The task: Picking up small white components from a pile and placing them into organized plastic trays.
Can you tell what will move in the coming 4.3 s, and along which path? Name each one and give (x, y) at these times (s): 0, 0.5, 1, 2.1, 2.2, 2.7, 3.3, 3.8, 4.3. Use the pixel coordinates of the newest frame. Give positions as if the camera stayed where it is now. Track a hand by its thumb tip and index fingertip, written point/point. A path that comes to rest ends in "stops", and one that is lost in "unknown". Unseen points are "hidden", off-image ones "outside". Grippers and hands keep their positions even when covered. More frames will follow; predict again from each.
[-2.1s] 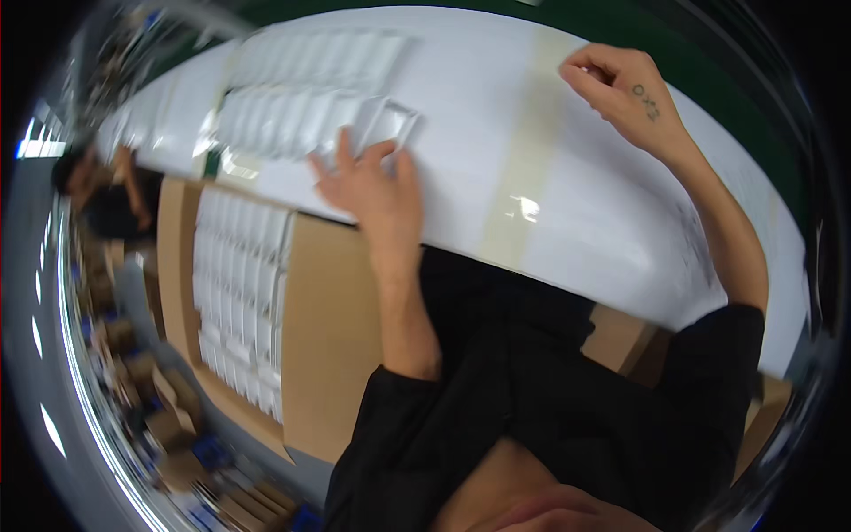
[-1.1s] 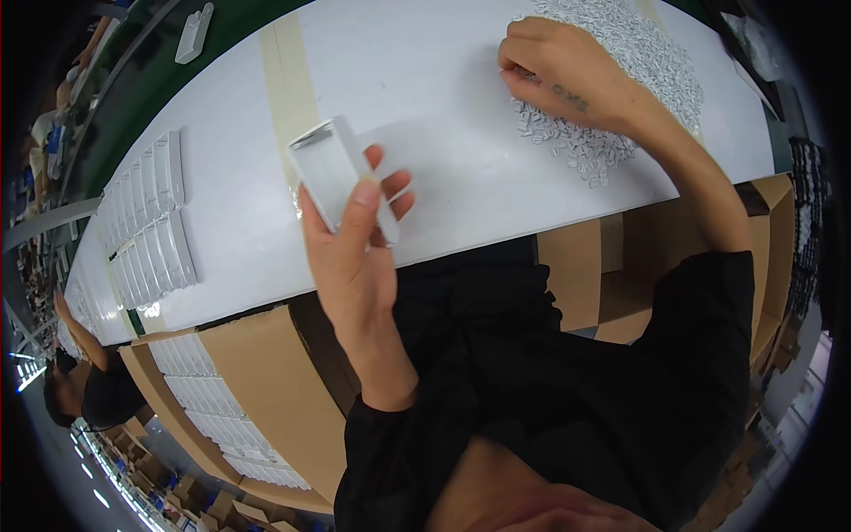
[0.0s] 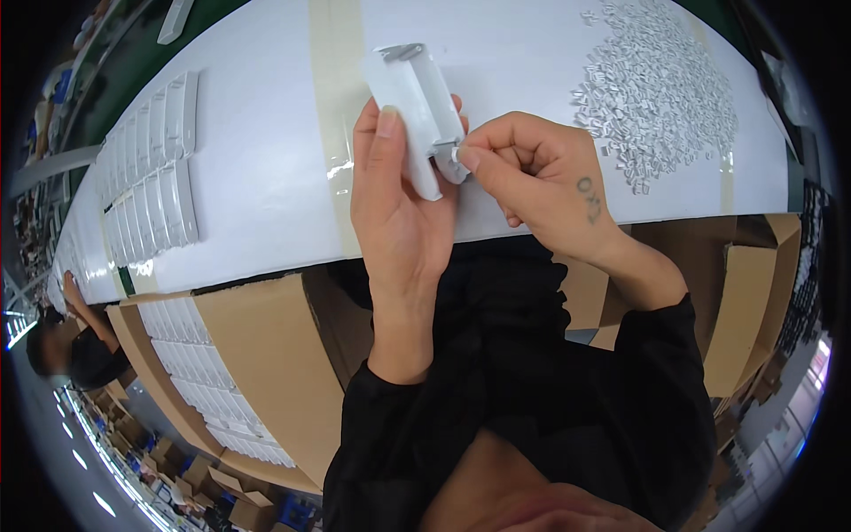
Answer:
white plastic housing: (419, 117) (439, 115) (400, 112) (393, 147) (384, 149) (439, 142) (449, 135) outside (117, 32)
left hand: (395, 125)/(396, 91) (407, 124)/(406, 83) (395, 136)/(395, 88) (342, 164)/(362, 130) (347, 160)/(372, 118) (396, 161)/(400, 120) (440, 160)/(421, 112) (363, 202)/(329, 164) (130, 246)/(110, 251)
right hand: (469, 162)/(467, 164) (459, 183)/(455, 186) (455, 201)/(452, 197) (584, 134)/(580, 128) (584, 132)/(582, 128) (534, 135)/(532, 131) (467, 116)/(461, 127) outside outside/(409, 1)

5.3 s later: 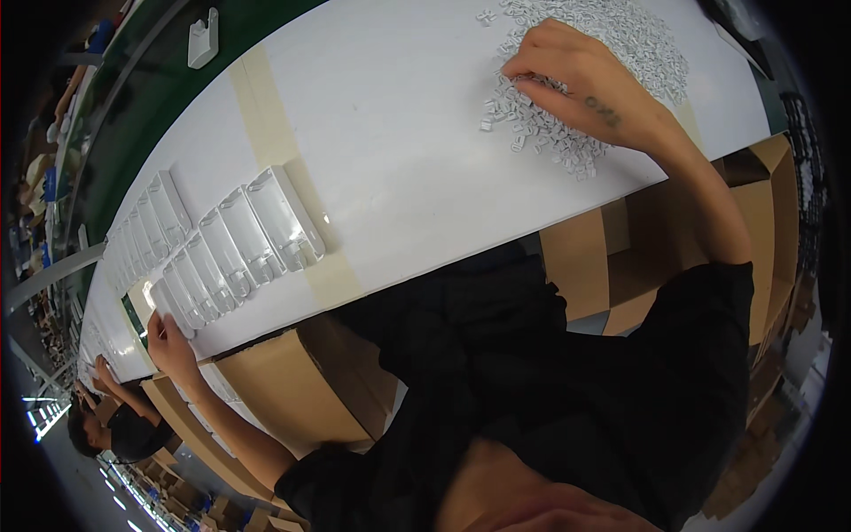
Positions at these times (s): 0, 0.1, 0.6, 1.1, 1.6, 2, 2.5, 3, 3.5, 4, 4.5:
white plastic housing: (166, 307) (154, 338) (316, 329) (359, 254) (367, 247) (359, 244) (365, 237) (362, 229) (356, 206) (374, 198) (397, 193)
left hand: (162, 321)/(156, 315) (153, 347)/(147, 341) (290, 340)/(300, 291) (341, 270)/(344, 222) (355, 262)/(358, 216) (340, 256)/(360, 210) (337, 251)/(362, 204) (348, 244)/(362, 201) (357, 222)/(356, 180) (379, 214)/(371, 164) (406, 211)/(393, 157)
right hand: (530, 79)/(520, 72) (521, 76)/(514, 72) (523, 89)/(514, 85) (502, 84)/(494, 83) (504, 120)/(484, 76) (445, 107)/(433, 74) (402, 98)/(397, 81) (421, 98)/(423, 96) (412, 168)/(418, 165) (427, 242)/(425, 247) (435, 244)/(435, 247)

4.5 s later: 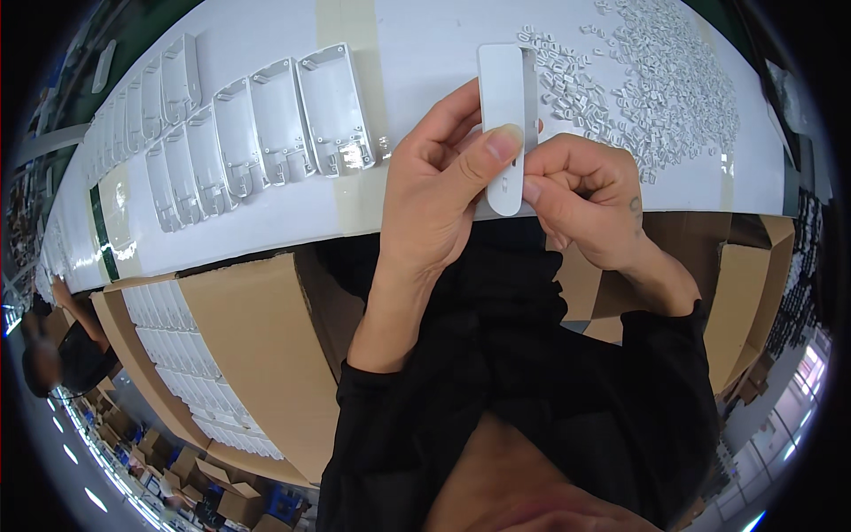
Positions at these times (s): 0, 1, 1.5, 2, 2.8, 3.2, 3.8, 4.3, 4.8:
white plastic housing: (507, 120) (515, 161) (511, 194) (438, 193) (465, 195) (460, 152) (492, 109) (391, 1) outside
white plastic housing: (335, 110) (335, 110) (335, 110) (335, 110) (335, 110) (335, 110) (335, 110) (335, 110) (381, 97)
left hand: (510, 142)/(493, 86) (505, 194)/(522, 184) (519, 190)/(514, 170) (378, 170)/(408, 136) (431, 183)/(456, 149) (459, 167)/(440, 125) unknown
right hand: (522, 192)/(523, 195) (558, 204)/(558, 196) (571, 199)/(574, 195) (534, 78)/(531, 75) (515, 68)/(519, 66) (480, 120)/(486, 128) (503, 83)/(493, 96) outside outside

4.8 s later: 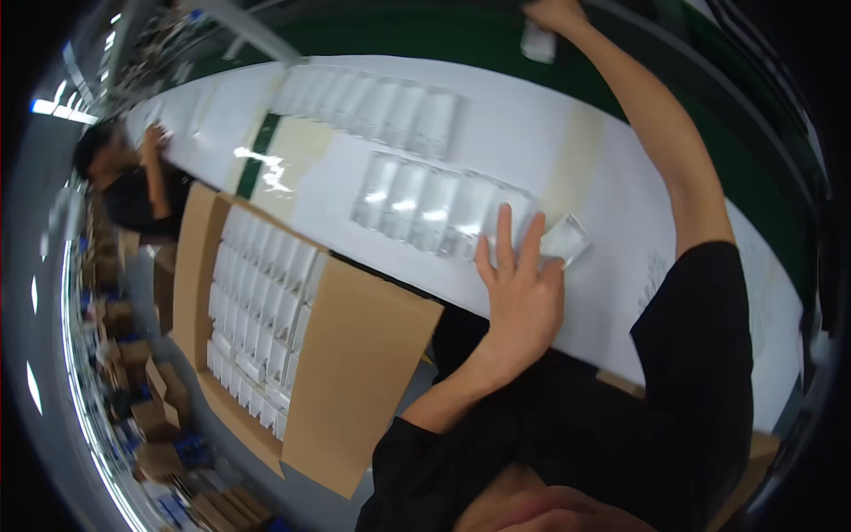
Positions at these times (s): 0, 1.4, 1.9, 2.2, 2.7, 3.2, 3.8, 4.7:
white plastic housing: (564, 243) (566, 282) (578, 278) (598, 283) (613, 293) (610, 289) (579, 304) (592, 273)
left hand: (553, 274)/(551, 273) (556, 292)/(562, 259) (573, 291)/(585, 262) (598, 294)/(606, 264) (609, 308)/(618, 272) (611, 313)/(615, 274) (549, 292)/(567, 262) (579, 278)/(597, 257)
right hand: (562, 45)/(567, 54) (654, 266)/(657, 267) (619, 301)/(620, 303) (599, 329)/(595, 332) (604, 340)/(599, 339) (598, 345)/(599, 342) (673, 260)/(671, 251) (654, 245)/(659, 248)

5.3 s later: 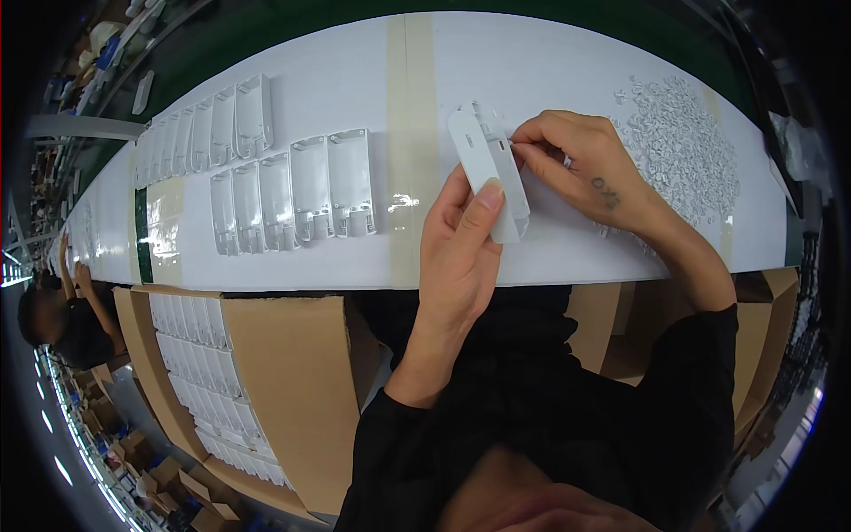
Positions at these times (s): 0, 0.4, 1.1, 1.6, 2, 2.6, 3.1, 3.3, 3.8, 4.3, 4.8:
white plastic housing: (489, 170) (502, 176) (495, 167) (453, 68) outside outside (353, 16) (353, 16) hidden hidden hidden
white plastic housing: (351, 184) (351, 184) (351, 184) (351, 184) (351, 184) (455, 196) (431, 204) (435, 203) (449, 190) (462, 197) (472, 197)
left hand: (489, 191)/(501, 153) (511, 209)/(510, 160) (512, 201)/(522, 153) (509, 185)/(494, 142) (521, 224)/(507, 177) (404, 213)/(477, 178) (384, 208)/(417, 167) (384, 207)/(427, 167) (414, 180)/(452, 151) (448, 177)/(489, 155) (463, 173)/(495, 152)
right hand: (524, 161)/(524, 153) (519, 154)/(513, 160) (510, 145)/(505, 151) (440, 25)/(450, 43) outside/(401, 2) (457, 146)/(468, 143) (578, 140)/(585, 150) (574, 137)/(580, 146) (537, 186)/(534, 198) (501, 245)/(497, 245) (504, 239)/(500, 239)

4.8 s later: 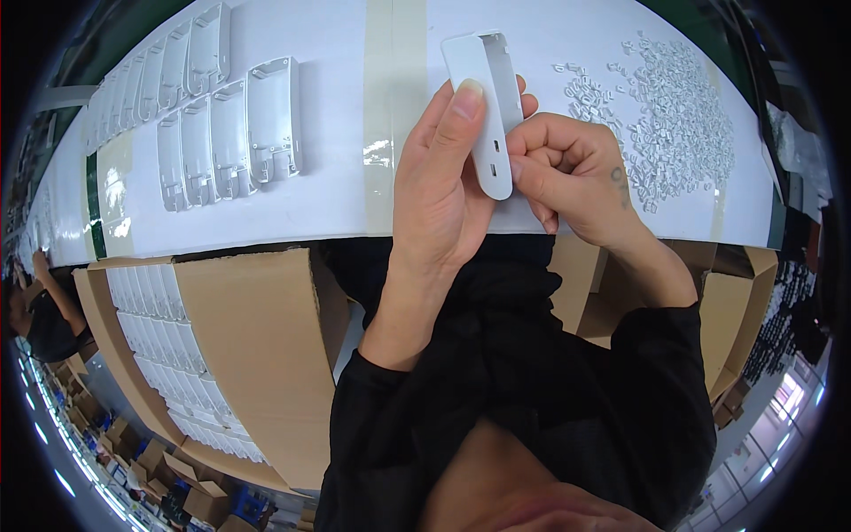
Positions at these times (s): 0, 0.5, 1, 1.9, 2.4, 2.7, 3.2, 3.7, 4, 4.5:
white plastic housing: (485, 109) (478, 127) (471, 116) (500, 123) (503, 129) (492, 125) (501, 114) (522, 119) (506, 149) (512, 162)
small white clip: (516, 114) (511, 116) (511, 145) hidden hidden hidden hidden hidden hidden hidden
left hand: (468, 86)/(500, 73) (468, 129)/(477, 92) (453, 112)/(481, 86) (490, 106)/(512, 81) (504, 111)/(514, 82) (497, 112)/(498, 83) (502, 104)/(494, 74) (510, 112)/(479, 72) (496, 192)/(516, 167) (496, 195)/(506, 184)
right hand: (507, 172)/(502, 173) (523, 132)/(519, 121) (526, 160)/(519, 157) (519, 201)/(519, 203) (515, 202)/(512, 197) (511, 194)/(510, 180) (517, 183)/(514, 168) (536, 183)/(533, 169) (541, 195)/(540, 190) (541, 194)/(541, 190)

